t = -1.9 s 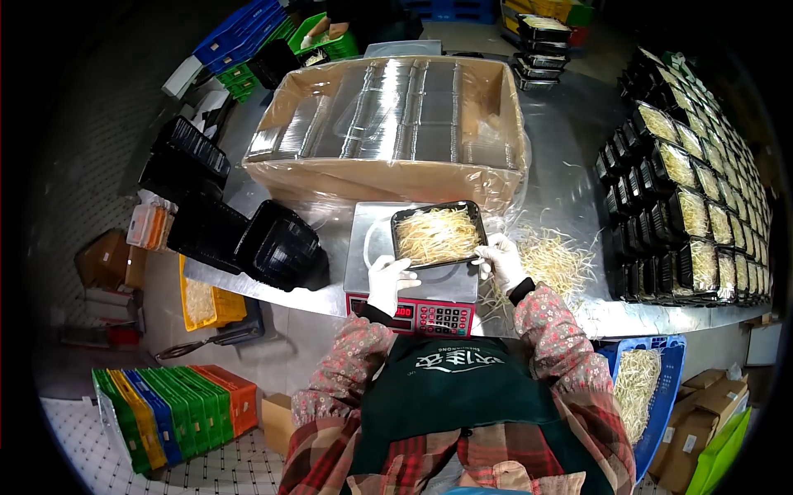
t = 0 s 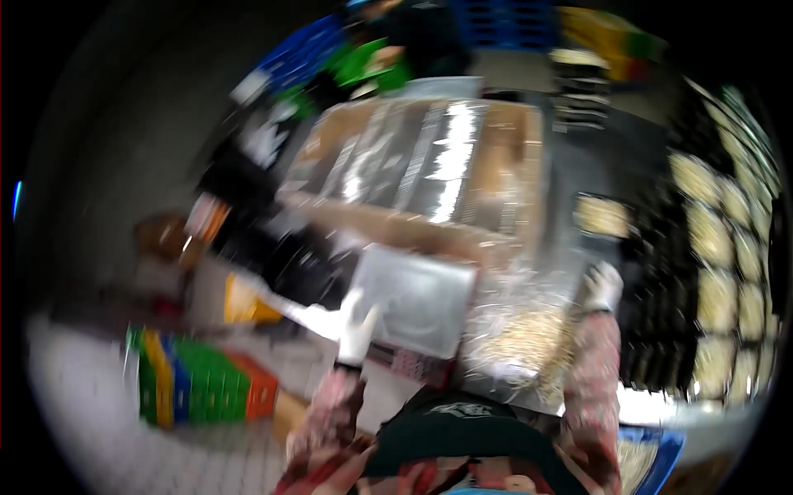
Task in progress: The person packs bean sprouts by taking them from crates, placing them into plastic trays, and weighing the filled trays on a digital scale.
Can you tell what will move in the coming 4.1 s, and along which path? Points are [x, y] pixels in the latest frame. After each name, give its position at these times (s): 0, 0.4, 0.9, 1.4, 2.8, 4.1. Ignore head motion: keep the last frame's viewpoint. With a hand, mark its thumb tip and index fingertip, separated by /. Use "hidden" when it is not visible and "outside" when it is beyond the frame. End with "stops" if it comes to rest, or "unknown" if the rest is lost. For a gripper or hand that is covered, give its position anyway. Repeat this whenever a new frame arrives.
black plastic tray: [305, 264] [302, 269] [308, 278] [544, 297] [538, 281] [538, 281]
left hand: [373, 311]/[357, 295] [290, 271]/[288, 269] [289, 273]/[288, 272] [519, 340]/[528, 340] outside [604, 473]/[616, 476]
right hand: [607, 270]/[605, 265] [579, 340]/[581, 330] [529, 366]/[531, 358] [518, 425]/[521, 417] outside outside

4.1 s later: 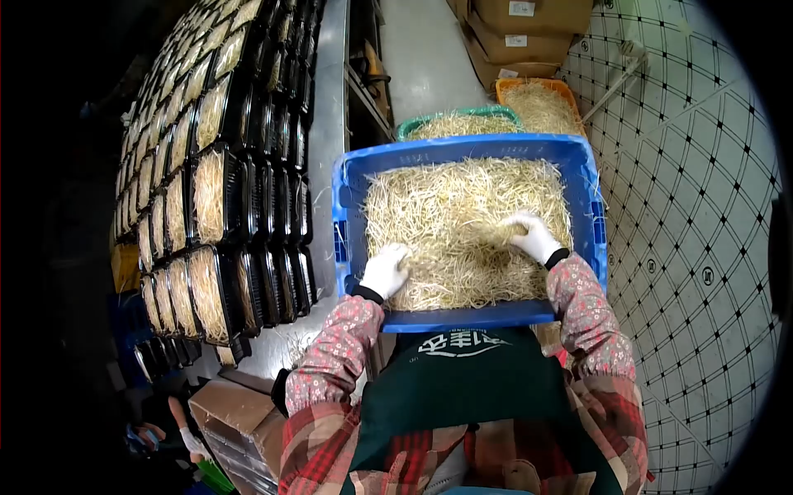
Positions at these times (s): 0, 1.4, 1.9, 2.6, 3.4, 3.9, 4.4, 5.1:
bunch of bean sprouts: [477, 238] [457, 202] [438, 196] [445, 258] [458, 236] [468, 230] [474, 213] [443, 241]
left hand: [409, 270]/[411, 245] [440, 207]/[433, 185] [418, 204]/[414, 189] [420, 289]/[414, 256] [442, 263]/[448, 202] [444, 251]/[438, 229] [447, 268]/[445, 223] [434, 274]/[432, 262]
right hand: [507, 238]/[502, 222] [472, 191]/[473, 172] [456, 190]/[451, 172] [470, 248]/[458, 230] [473, 268]/[468, 204] [498, 219]/[488, 205] [484, 228]/[487, 185] [449, 264]/[460, 212]

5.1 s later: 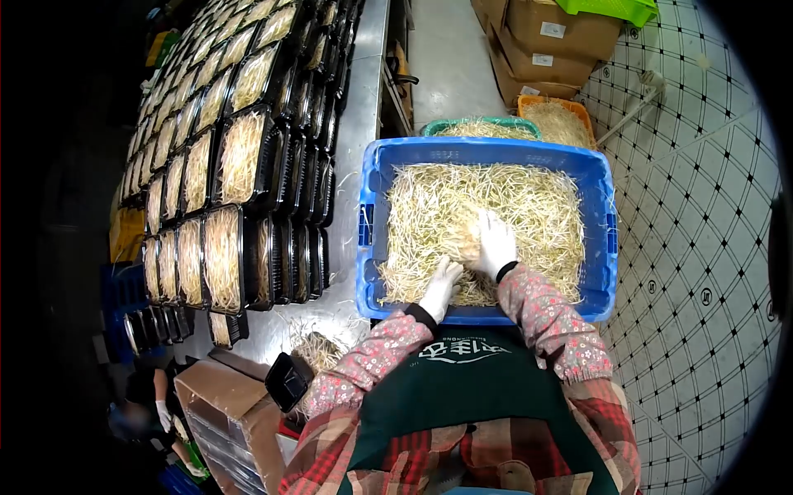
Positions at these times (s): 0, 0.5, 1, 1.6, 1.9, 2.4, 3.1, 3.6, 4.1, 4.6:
black plastic tray: [287, 380] [287, 380] [286, 367] [265, 442] [277, 460] [296, 474] [291, 483] [289, 492] [294, 479] [291, 482]
bunch of bean sprouts: [468, 235] [474, 230] [515, 225] [307, 388] [282, 486] [294, 489] [287, 486] [289, 492] [292, 473] [292, 482]
left hand: [455, 267]/[452, 257] [252, 386]/[238, 388] [283, 396]/[287, 397] [270, 456]/[249, 465] [285, 471]/[268, 471] [300, 480]/[282, 478] [299, 483]/[282, 481] outside [299, 473]/[285, 470] [309, 489]/[280, 489]
right hand: [470, 259]/[486, 209] [486, 250]/[495, 204] [513, 248]/[509, 216] [338, 383]/[299, 361] [285, 472]/[268, 470] [309, 483]/[284, 477] [271, 460]/[267, 455] [285, 454]/[251, 450] [298, 465]/[280, 462] [267, 431]/[264, 425]

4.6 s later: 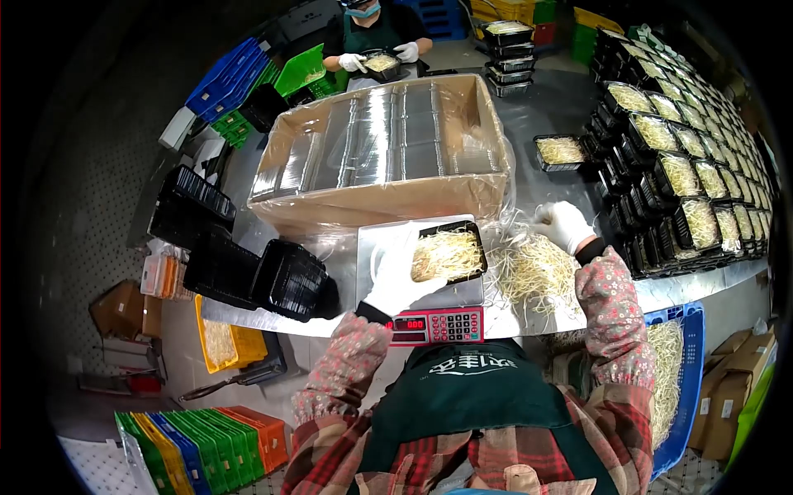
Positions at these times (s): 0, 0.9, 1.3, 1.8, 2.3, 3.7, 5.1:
clear plastic lid: hidden [470, 148] [469, 158] [470, 157] [412, 208] [441, 253] [434, 249]
left hand: [443, 282]/[418, 232] [428, 257]/[418, 228] [364, 248]/[363, 235] [369, 262]/[369, 248] [390, 220]/[383, 201] [403, 241]/[403, 237] [401, 278]/[405, 278]
right hand: [536, 231]/[538, 224] [464, 143]/[466, 137] [471, 141]/[472, 140] [471, 155]/[473, 151] [423, 211]/[426, 206] [461, 225]/[466, 230] [477, 258]/[482, 258]

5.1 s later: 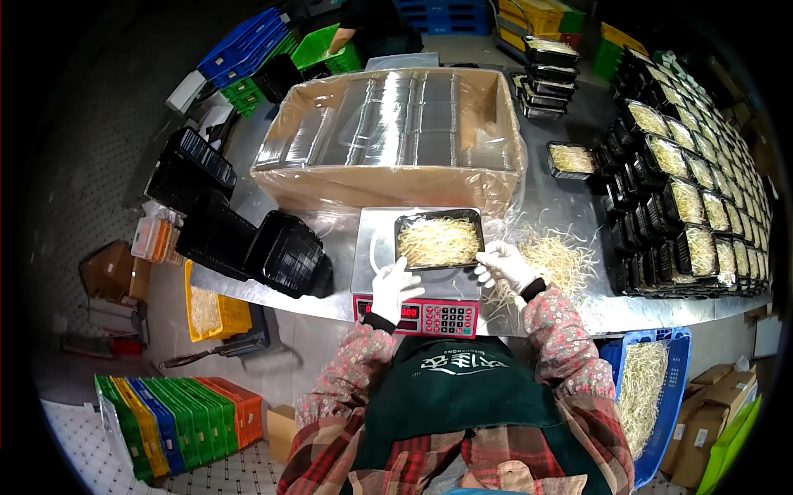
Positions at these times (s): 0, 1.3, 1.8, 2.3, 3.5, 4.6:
black plastic tray: [439, 240] [577, 152] stops
black plastic tray: [285, 252] [285, 252] [280, 254] [267, 207] [574, 271] [574, 271]
clear plastic lid: [439, 239] [579, 149] stops
bunch of bean sprouts: [439, 241] [578, 151] stops
left hand: [401, 264]/[404, 264] [435, 262]/[445, 275] [287, 276]/[264, 269] [276, 245]/[267, 245] [616, 448]/[638, 435] [638, 425]/[644, 419]
right hand: [480, 253]/[485, 254] [582, 157]/[588, 164] [577, 208]/[571, 206] [474, 286]/[477, 266] [619, 452]/[640, 448] [635, 435]/[642, 427]

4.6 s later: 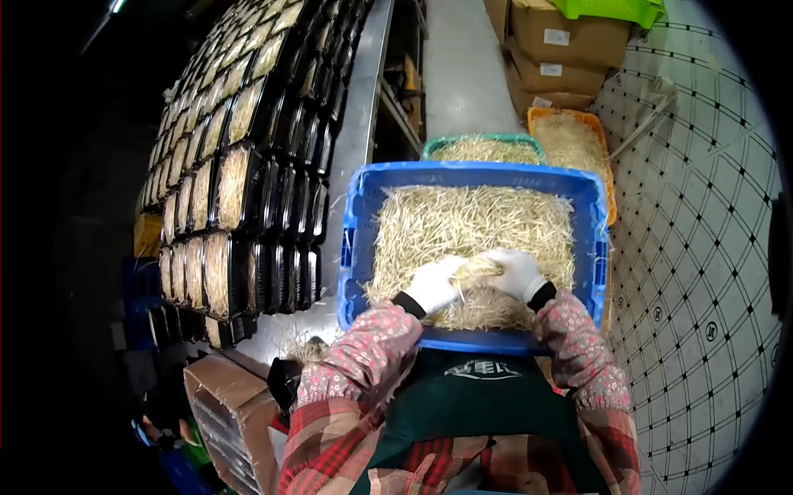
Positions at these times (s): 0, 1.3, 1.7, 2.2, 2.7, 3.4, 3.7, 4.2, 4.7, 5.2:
bunch of bean sprouts: [476, 271] [407, 297] [405, 299] [428, 289] [429, 299] [407, 290] [407, 290] [407, 290] [424, 253] [494, 219]
left hand: [467, 282]/[465, 261] [390, 309]/[400, 278] [389, 304]/[396, 287] [414, 301]/[416, 271] [415, 311]/[423, 286] [388, 296]/[384, 281] [373, 299]/[369, 285] [385, 283]/[373, 258] [410, 249]/[404, 231] [485, 211]/[481, 190]
right hand: [489, 277]/[482, 259] [494, 294]/[492, 256] [517, 272]/[517, 252] [490, 298]/[475, 275] [495, 296]/[494, 287] [505, 270]/[519, 220] [493, 243]/[491, 235] [483, 258]/[484, 231] [429, 249]/[436, 225] [502, 214]/[508, 193]

